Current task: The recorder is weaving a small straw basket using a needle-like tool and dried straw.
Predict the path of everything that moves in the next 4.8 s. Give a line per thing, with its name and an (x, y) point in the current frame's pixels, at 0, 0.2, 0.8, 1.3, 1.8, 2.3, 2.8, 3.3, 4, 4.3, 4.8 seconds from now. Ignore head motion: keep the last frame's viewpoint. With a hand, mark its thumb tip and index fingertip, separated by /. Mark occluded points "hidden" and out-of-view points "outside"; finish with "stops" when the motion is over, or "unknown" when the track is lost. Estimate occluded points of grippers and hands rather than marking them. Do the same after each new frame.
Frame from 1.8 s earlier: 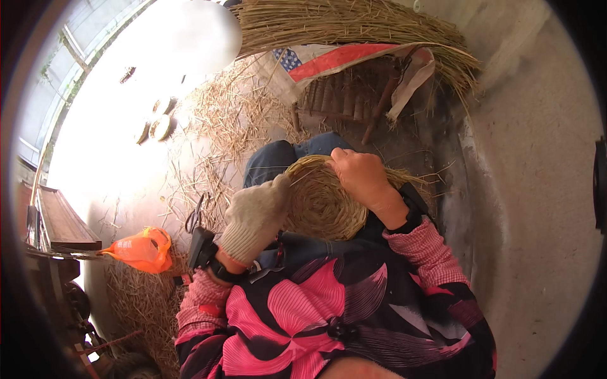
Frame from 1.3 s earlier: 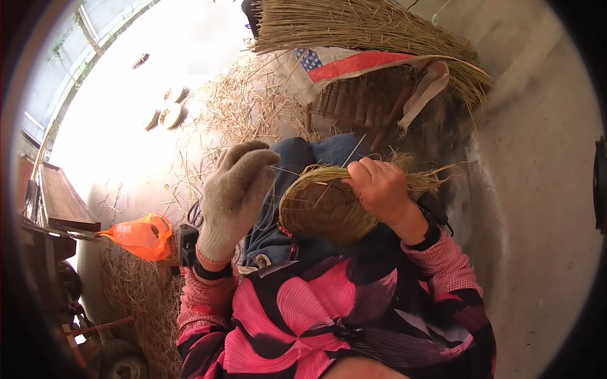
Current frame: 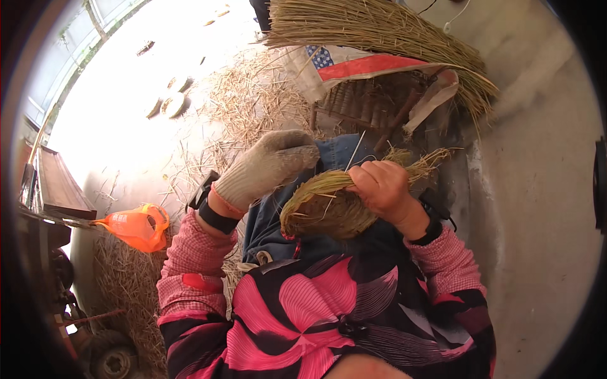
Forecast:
small coiled straw basket with loose straw ends: (328, 206) (328, 203) (339, 203) (329, 201) (321, 210) (424, 149) (512, 154) (386, 172) (331, 204) (339, 206) (339, 201)
long metal needle with thread: (355, 152) (355, 152) (355, 152) (355, 152) (319, 146) (291, 141) hidden hidden hidden hidden (194, 143)
left hand: (312, 157)/(312, 159) (325, 169)/(325, 159) (316, 214)/(327, 194) (166, 183)/(155, 176) (331, 126)/(329, 126) (289, 140)/(285, 135) (148, 187)/(143, 186) (327, 154)/(336, 149) (308, 118)/(306, 118) (229, 91)/(229, 105) (205, 146)/(211, 164)
right hand: (347, 185)/(354, 173) (343, 178)/(350, 167) (338, 175)/(353, 165) (340, 172)/(349, 168) (332, 180)/(337, 176) (410, 120)/(404, 106) (512, 157)/(496, 132) (381, 118)/(368, 119) (328, 172)/(337, 164) (342, 177)/(353, 171) (360, 171)/(368, 165)

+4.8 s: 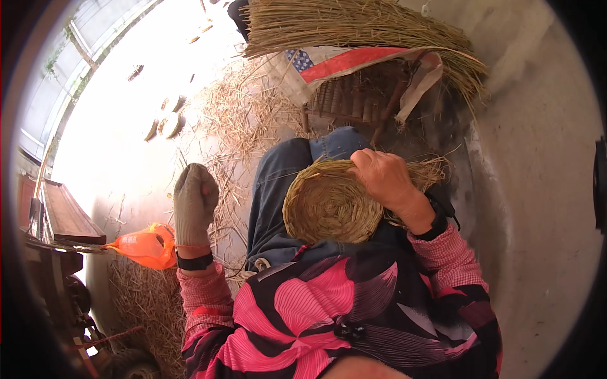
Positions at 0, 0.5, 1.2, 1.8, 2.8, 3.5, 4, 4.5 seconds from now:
small coiled straw basket with loose straw ends: (332, 202) (326, 201) (332, 202) (333, 204) (331, 203) (338, 196) (329, 205) (337, 187)
long metal needle with thread: (183, 163) hidden hidden hidden (345, 149) (339, 173) (332, 150) (255, 93)
left hand: (196, 164)/(203, 180) (196, 198)/(199, 199) (302, 190)/(300, 183) (304, 191)/(303, 182) (283, 180)/(290, 171) (327, 214)/(332, 187) (300, 169)/(299, 149) (256, 99)/(264, 107)
right hand: (350, 170)/(357, 163) (341, 163)/(349, 162) (337, 163)/(345, 162) (336, 166)/(344, 165) (349, 169)/(355, 163) (338, 163)/(348, 160) (327, 176)/(345, 167) (339, 153)/(349, 144)

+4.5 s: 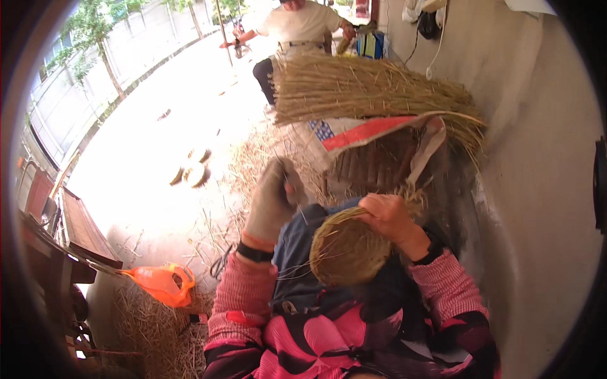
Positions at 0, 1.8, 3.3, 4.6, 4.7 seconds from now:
small coiled straw basket with loose straw ends: (350, 246) (349, 260) stops
long metal needle with thread: (282, 166) hidden (235, 228) hidden hidden
left hand: (283, 171)/(289, 178) (296, 170)/(302, 181) (225, 223)/(231, 230) (329, 242)/(327, 236) (330, 241)/(327, 236)
right hand: (352, 217)/(360, 209) (344, 231)/(355, 224) (362, 223)/(372, 222) (352, 224)/(360, 223) (351, 224)/(359, 223)

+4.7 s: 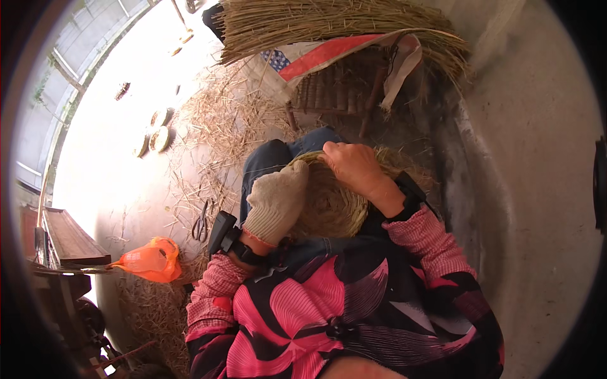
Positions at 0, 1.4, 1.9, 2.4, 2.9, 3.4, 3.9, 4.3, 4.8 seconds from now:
small coiled straw basket with loose straw ends: (326, 197) (324, 200) (312, 204) (323, 197) (305, 209) (317, 186) (466, 123) (411, 124) (337, 182)
long metal needle with thread: hidden hidden (322, 144) (318, 142) (308, 141) (229, 102) (264, 103) (292, 106) (253, 139)
left hand: (298, 180)/(295, 174) (293, 191)/(293, 184) (263, 166)/(273, 168) (305, 214)/(307, 193) (293, 166)/(300, 155) (220, 97)/(236, 104) (149, 252)/(147, 252) (301, 140)/(301, 107) (248, 144)/(245, 157)
right hand: (322, 157)/(331, 155) (315, 161)/(327, 156) (321, 171)/(334, 164) (308, 167)/(324, 158) (300, 184)/(318, 171) (320, 148)/(335, 140) (458, 115)/(437, 104) (378, 99)/(355, 105) (328, 143)/(345, 137)

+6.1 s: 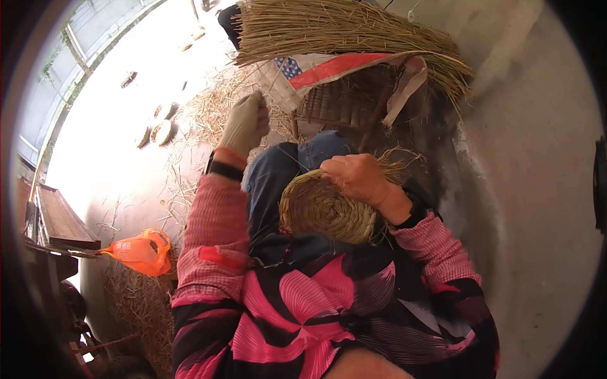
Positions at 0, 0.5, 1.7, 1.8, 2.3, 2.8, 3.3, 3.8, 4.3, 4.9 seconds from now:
long metal needle with thread: (263, 92) hidden hidden hidden hidden hidden hidden hidden (330, 164) (328, 182)
left hand: (260, 93)/(262, 104) (299, 184)/(292, 180) (302, 187)/(300, 180) (302, 187)/(299, 180) (309, 185)/(310, 174) (301, 190)/(298, 183) (302, 189)/(299, 182) (305, 179)/(303, 157) (276, 170)/(290, 167) (312, 220)/(326, 195)
right hand: (323, 176)/(329, 171) (336, 170)/(346, 166) (334, 161)/(345, 162) (334, 161)/(345, 163) (329, 165)/(341, 166) (330, 164)/(343, 165) (329, 163)/(343, 166) (330, 167)/(344, 167) (336, 179)/(347, 171) (322, 170)/(338, 164)

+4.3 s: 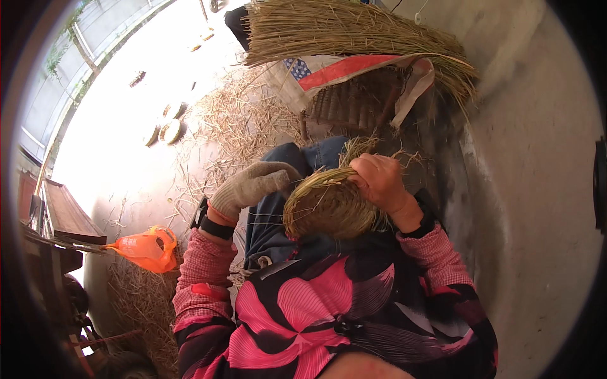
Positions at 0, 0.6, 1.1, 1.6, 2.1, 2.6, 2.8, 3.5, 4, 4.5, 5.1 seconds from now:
small coiled straw basket with loose straw ends: (330, 204) (336, 195) (322, 203) (372, 157) (453, 138) (361, 176) (347, 182) (343, 200) (346, 198) (341, 200) (350, 201)
long metal needle with thread: (339, 161) (337, 179) (308, 146) (299, 141) (290, 137) (282, 133) (293, 151) hidden hidden hidden hidden
left hand: (286, 166)/(299, 164) (320, 217)/(334, 192) (306, 152)/(306, 138) (283, 147)/(285, 136) (179, 163)/(170, 157) (255, 96)/(267, 109) (279, 138)/(284, 155) (320, 177)/(310, 171) (326, 176)/(318, 167) stops
right hand: (344, 176)/(355, 168) (331, 168)/(347, 162) (320, 181)/(340, 170) (380, 120)/(379, 124) (445, 133)/(443, 116) (364, 130)/(373, 136) (353, 144)/(369, 144) (343, 165)/(348, 157) (416, 173)/(415, 163) (437, 192)/(439, 183) (346, 180)/(341, 146)

